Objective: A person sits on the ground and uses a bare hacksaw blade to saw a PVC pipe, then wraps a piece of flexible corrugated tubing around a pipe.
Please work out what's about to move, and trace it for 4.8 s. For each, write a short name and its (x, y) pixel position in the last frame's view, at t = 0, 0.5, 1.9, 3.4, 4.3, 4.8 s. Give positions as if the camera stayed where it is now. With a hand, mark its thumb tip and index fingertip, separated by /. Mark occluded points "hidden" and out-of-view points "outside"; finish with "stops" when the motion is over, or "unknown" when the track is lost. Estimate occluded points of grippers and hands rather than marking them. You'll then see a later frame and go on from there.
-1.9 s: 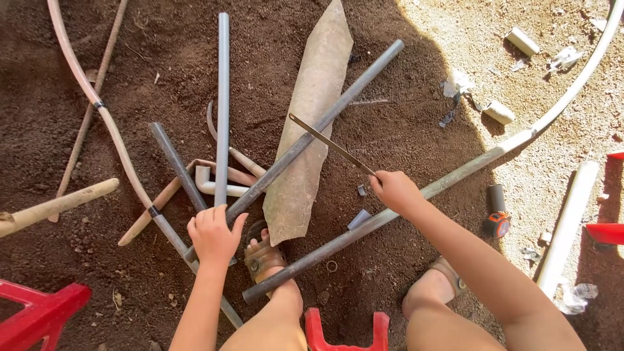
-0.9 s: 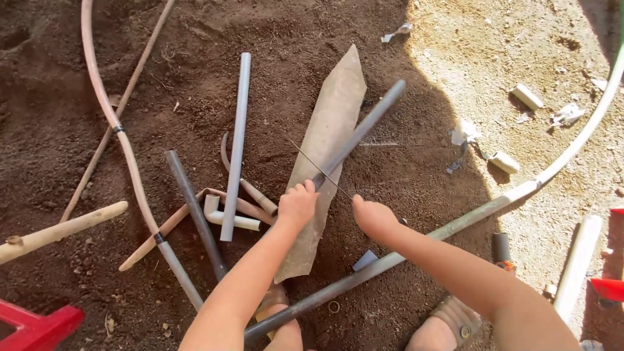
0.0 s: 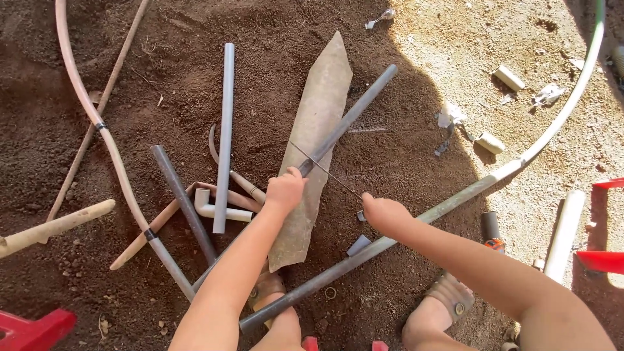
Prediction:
bare hacksaw blade: (331, 174) (324, 171) (315, 162) (326, 170) (340, 183) (327, 173)
right hand: (376, 209)/(373, 205) (360, 205)/(360, 199) (346, 194)/(352, 194) (355, 202)/(362, 208) (375, 220)/(380, 220) (373, 207)/(368, 200)

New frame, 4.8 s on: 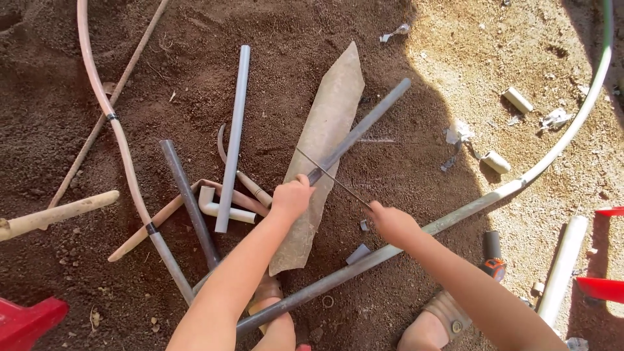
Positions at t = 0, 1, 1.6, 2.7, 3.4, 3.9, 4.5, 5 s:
bare hacksaw blade: (337, 182) (331, 179) (343, 188) (341, 189) (335, 185) (324, 173) (318, 171) (319, 167)
right hand: (381, 220)/(376, 213) (365, 208)/(366, 205) (387, 230)/(384, 224) (388, 235)/(378, 224) (378, 230)/(371, 220) (359, 207)/(356, 202) (351, 200)/(352, 196) (351, 194)/(353, 184)

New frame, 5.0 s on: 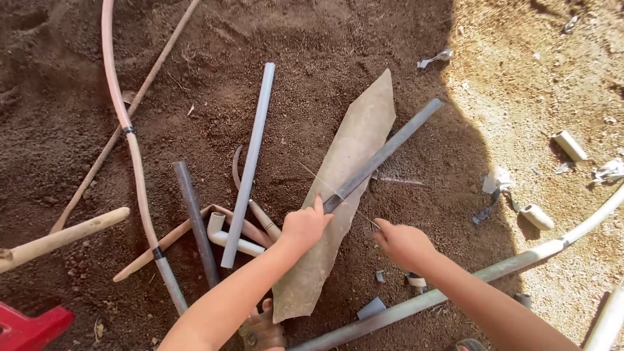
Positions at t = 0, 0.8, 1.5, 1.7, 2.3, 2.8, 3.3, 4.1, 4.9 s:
bare hacksaw blade: (343, 200) (345, 193) (365, 217) (345, 197) (344, 192) (368, 221) (362, 220) (372, 227) (380, 228)
long dark gray PVC pipe: (331, 204) (328, 194) stops
left hand: (330, 214)/(317, 192) (328, 205)/(313, 188) (333, 205)/(313, 195) (330, 205)/(311, 198) (332, 206)/(312, 197) (332, 206)/(312, 198) (330, 202)/(310, 197) stops
right hand: (376, 236)/(378, 222) (378, 233)/(382, 229) (399, 260)/(408, 266) (380, 246)/(380, 238) (371, 227)/(379, 235) (396, 267)/(403, 273) (389, 260)/(397, 263) (399, 270)/(406, 275) (415, 273)/(419, 271)

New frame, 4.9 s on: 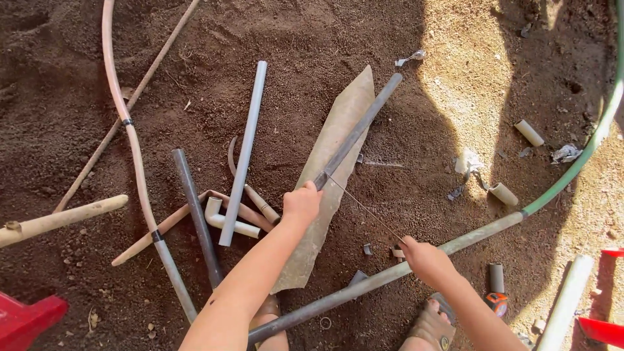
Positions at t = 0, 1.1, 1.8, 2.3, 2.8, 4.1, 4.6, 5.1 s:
bare hacksaw blade: (369, 212) (348, 196) (350, 198) (343, 191) (345, 190) (358, 201) (357, 199) (359, 206)
right hand: (402, 249)/(406, 248) (375, 227)/(382, 228) (386, 232)/(385, 235) (376, 218)/(375, 212) (381, 222)/(382, 221) (395, 248)/(392, 236) (397, 244)/(394, 241) (392, 246)/(385, 245)

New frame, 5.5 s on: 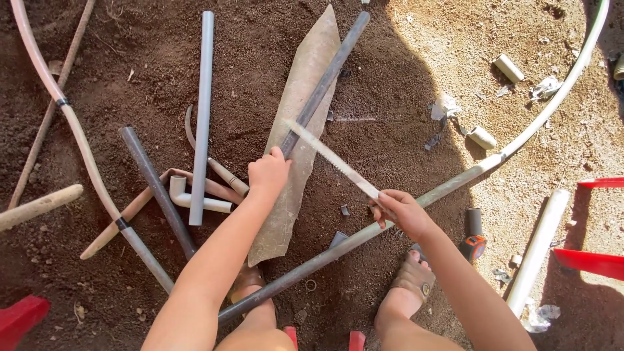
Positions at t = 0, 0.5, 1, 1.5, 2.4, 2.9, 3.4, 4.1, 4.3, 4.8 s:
bare hacksaw blade: (337, 162) (338, 133) (337, 143) (320, 152) (310, 147) (327, 168) (305, 149) (308, 140) (309, 141) (298, 140)
left hand: (289, 164)/(271, 156) (292, 167)/(270, 146) (289, 164)/(277, 148) (293, 168)/(284, 147) (291, 167)/(288, 146) (292, 165)/(286, 145) (282, 160)/(272, 144) (286, 165)/(282, 147) stops
right hand: (379, 195)/(371, 201) (379, 191)/(375, 203) (373, 189)/(371, 202) (359, 194)/(363, 195) (354, 193)/(349, 189) (384, 218)/(375, 223) (351, 188)/(353, 187) (348, 180)/(349, 178) (345, 182)/(348, 182) (340, 180)/(341, 179)

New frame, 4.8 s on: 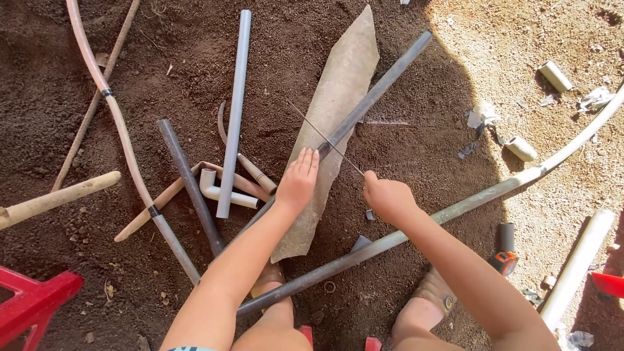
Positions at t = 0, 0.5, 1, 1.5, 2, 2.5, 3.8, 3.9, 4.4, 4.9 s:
bare hacksaw blade: (330, 142) (329, 141) (331, 141) (332, 141) (344, 159) (331, 145) (347, 156) (343, 152) (362, 172) (357, 167)
right hand: (371, 185)/(372, 184) (371, 190)/(372, 186) (371, 188)/(375, 184) (370, 193)/(373, 190) (382, 205)/(382, 202) (384, 192)/(376, 176) (386, 200)/(392, 199) (380, 191)/(385, 190) (401, 220)/(405, 219) (384, 205)/(387, 200)

